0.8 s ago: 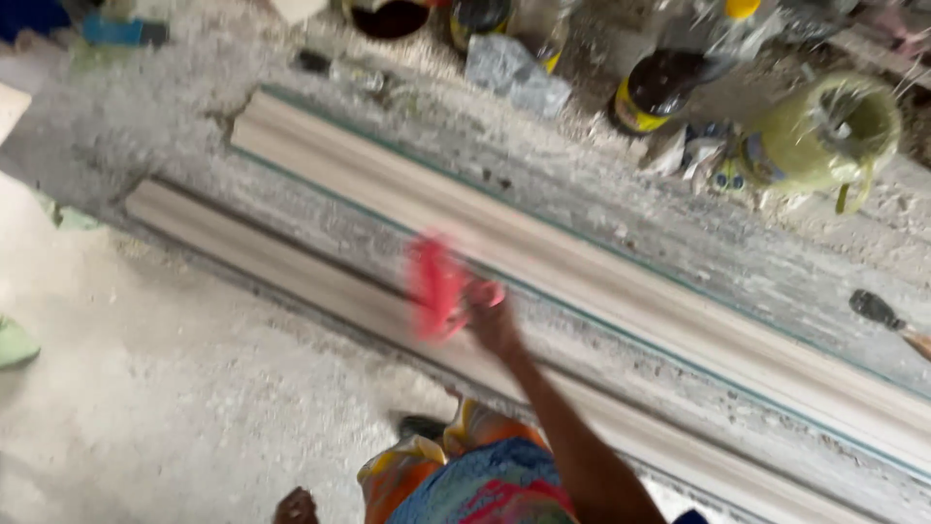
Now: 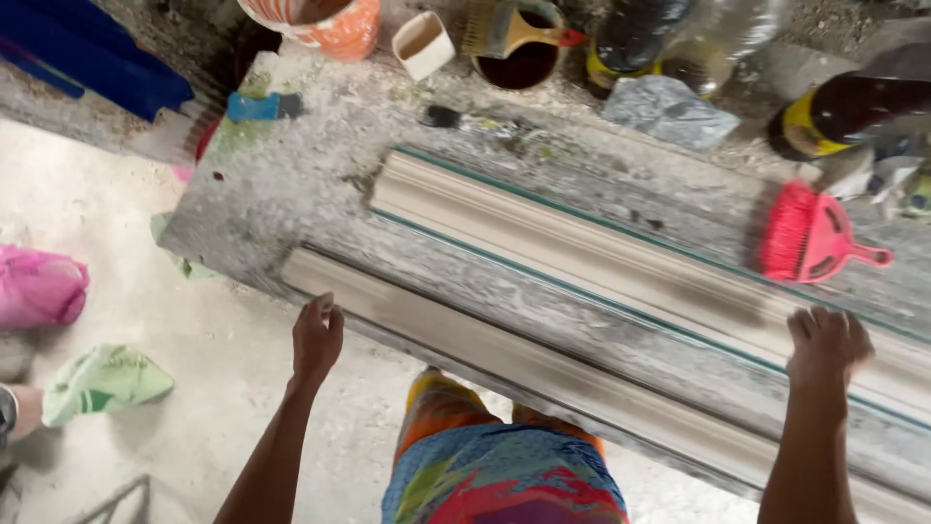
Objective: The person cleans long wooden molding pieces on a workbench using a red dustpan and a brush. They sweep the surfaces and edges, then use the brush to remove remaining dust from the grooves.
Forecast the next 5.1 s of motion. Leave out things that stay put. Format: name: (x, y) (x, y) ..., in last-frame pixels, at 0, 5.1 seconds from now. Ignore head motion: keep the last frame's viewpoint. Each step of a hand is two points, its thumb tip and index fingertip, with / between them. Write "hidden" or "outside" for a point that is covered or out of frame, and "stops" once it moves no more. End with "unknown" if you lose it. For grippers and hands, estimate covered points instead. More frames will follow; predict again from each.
narrow cream molding strip: (684, 429) (820, 488)
right hand: (841, 325)/(836, 327) outside

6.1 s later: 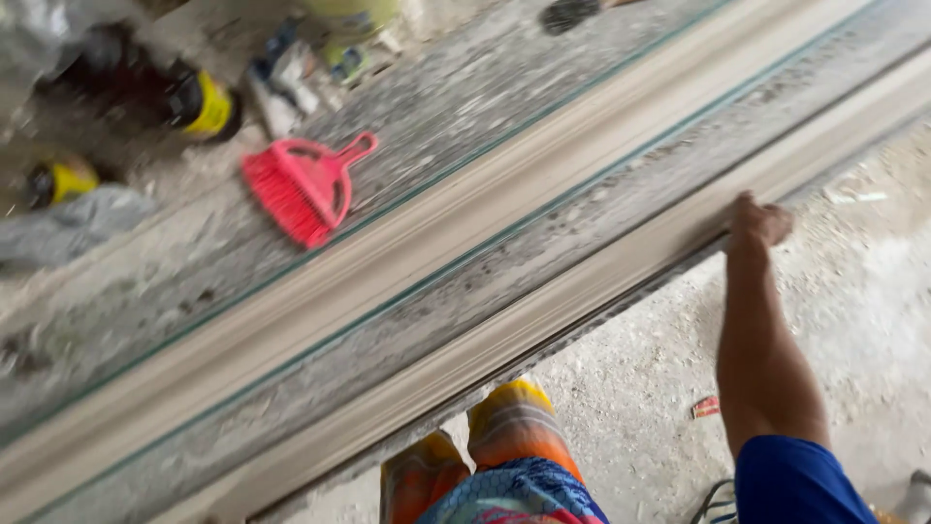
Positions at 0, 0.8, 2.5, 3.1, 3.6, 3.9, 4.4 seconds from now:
wooden-handled scraper: (585, 9) (585, 9) hidden (134, 516) outside (201, 497) (294, 437)
narrow cream molding strip: (545, 309) (475, 327) (418, 393) (444, 356) stops
left hand: (200, 497)/(217, 497) (192, 515)/(208, 523) outside outside outside outside outside/(190, 517)
right hand: (741, 203)/(767, 230) (423, 143)/(428, 139) (446, 148)/(431, 127) outside outside outside (242, 506)/(243, 475)

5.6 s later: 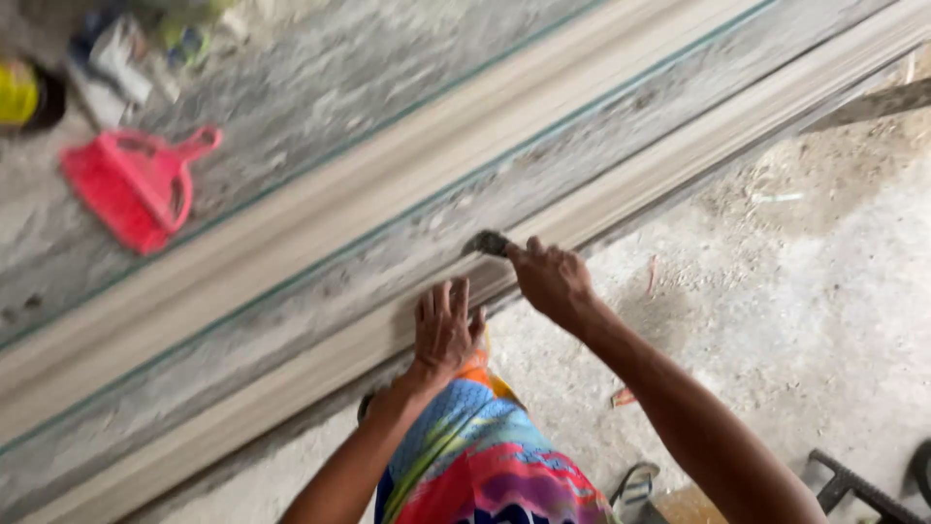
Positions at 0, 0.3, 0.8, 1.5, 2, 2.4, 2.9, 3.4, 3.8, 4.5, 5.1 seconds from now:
wooden-handled scraper: (503, 249) (612, 198) (771, 110) outside outside outside outside (815, 79) (721, 144) (467, 348) (182, 494)
left hand: (485, 313)/(465, 280) (570, 273)/(548, 241) (694, 204)/(668, 178) (758, 165)/(732, 143) (773, 146)/(747, 123) (791, 115)/(765, 90) (779, 118)/(755, 88) (740, 132)/(726, 104) (679, 183)/(665, 154) (438, 342)/(421, 316) (202, 468)/(189, 443)
right hand: (531, 265)/(521, 252) (620, 220)/(607, 211) (756, 150)/(737, 136) (923, 40)/(892, 40) outside (925, 30)/(905, 33) (854, 52)/(843, 45) (767, 106)/(753, 101) (706, 150)/(680, 152) (469, 323)/(466, 307) (235, 445)/(240, 429)

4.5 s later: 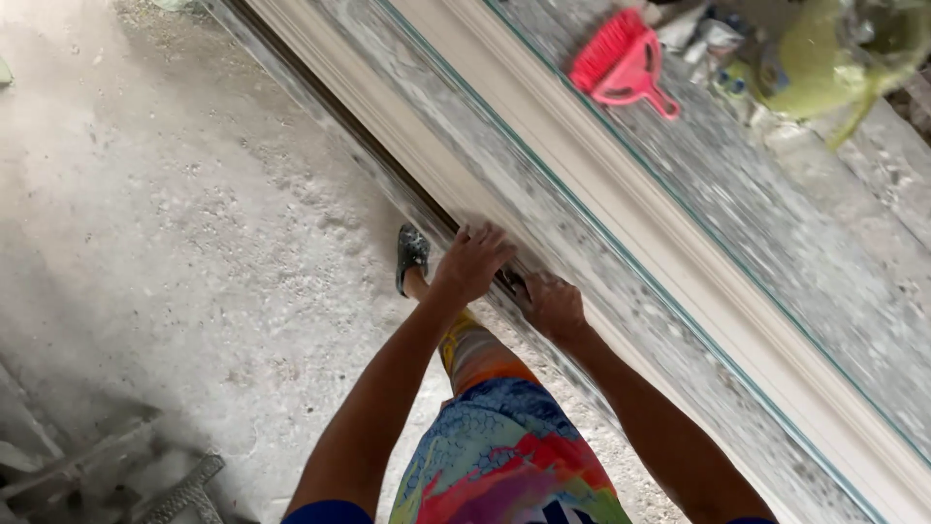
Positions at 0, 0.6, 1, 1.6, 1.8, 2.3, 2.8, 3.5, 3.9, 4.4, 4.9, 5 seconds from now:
wooden-handled scraper: (518, 288) (365, 90) (291, 2) outside outside outside outside stops
white and blue rag: (701, 36) (701, 36) (701, 36) (701, 36) (701, 36) (701, 36) (781, 7) outside outside (339, 1) (447, 106) (457, 127)
left hand: (489, 264)/(511, 245) (339, 63)/(361, 48) outside outside outside (283, 25)/(292, 2) (330, 58)/(320, 33) (326, 16)/outside (300, 51)/(322, 14) (289, 58)/(315, 22) (354, 88)/(365, 47) (374, 105)/(386, 65)
right hand: (516, 291)/(528, 285) (365, 90)/(379, 93) (292, 0)/(305, 4) outside outside outside (733, 6)/(775, 31) outside outside (318, 18)/outside (412, 118)/(426, 95) (427, 137)/(441, 116)

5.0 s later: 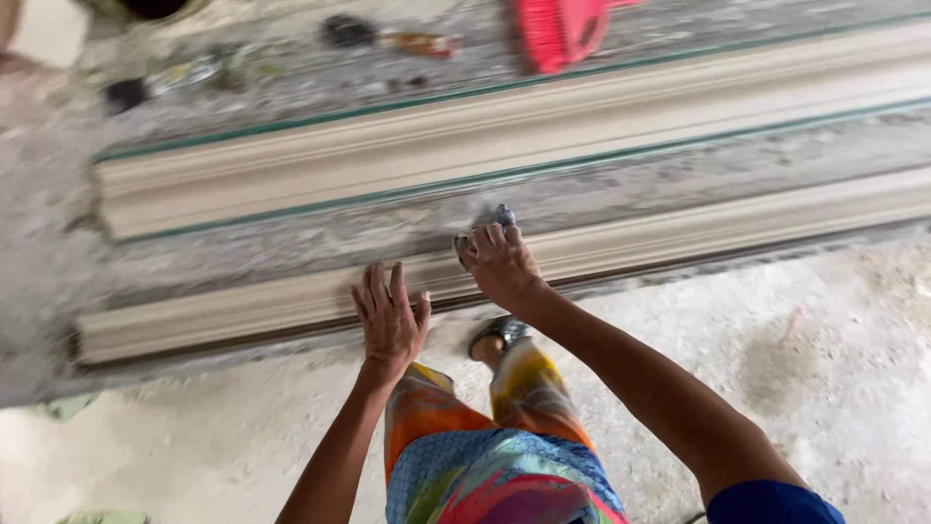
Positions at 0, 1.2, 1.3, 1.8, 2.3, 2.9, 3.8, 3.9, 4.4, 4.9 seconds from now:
white and blue rag: (487, 231) outside outside outside outside outside outside outside (850, 266) (651, 299)
left hand: (426, 292)/(398, 261) (828, 262)/(835, 227) (853, 264)/(860, 227) outside outside outside (825, 264)/(833, 231) (802, 267)/(815, 235) (684, 283)/(698, 248) (466, 294)/(482, 265)
right hand: (477, 261)/(466, 238) (927, 236)/(911, 212) outside/(928, 210) outside outside outside (916, 232)/(922, 250) (899, 237)/(902, 254) (769, 260)/(780, 261) (605, 277)/(627, 285)

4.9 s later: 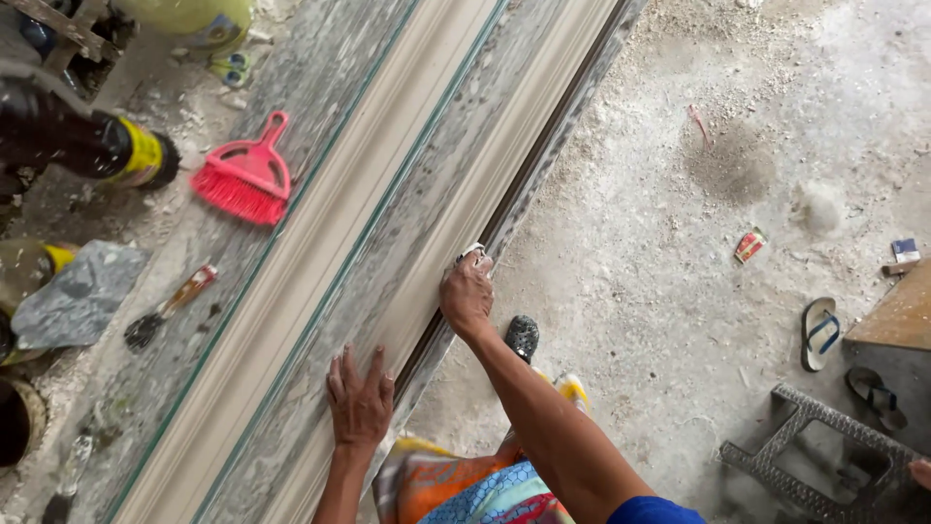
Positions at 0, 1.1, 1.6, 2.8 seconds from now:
white and blue rag: (471, 258) outside outside (151, 276)
left hand: (389, 375)/(380, 347) outside outside (345, 513)/(339, 512)
right hand: (457, 264)/(481, 249) outside outside (168, 289)/(169, 264)

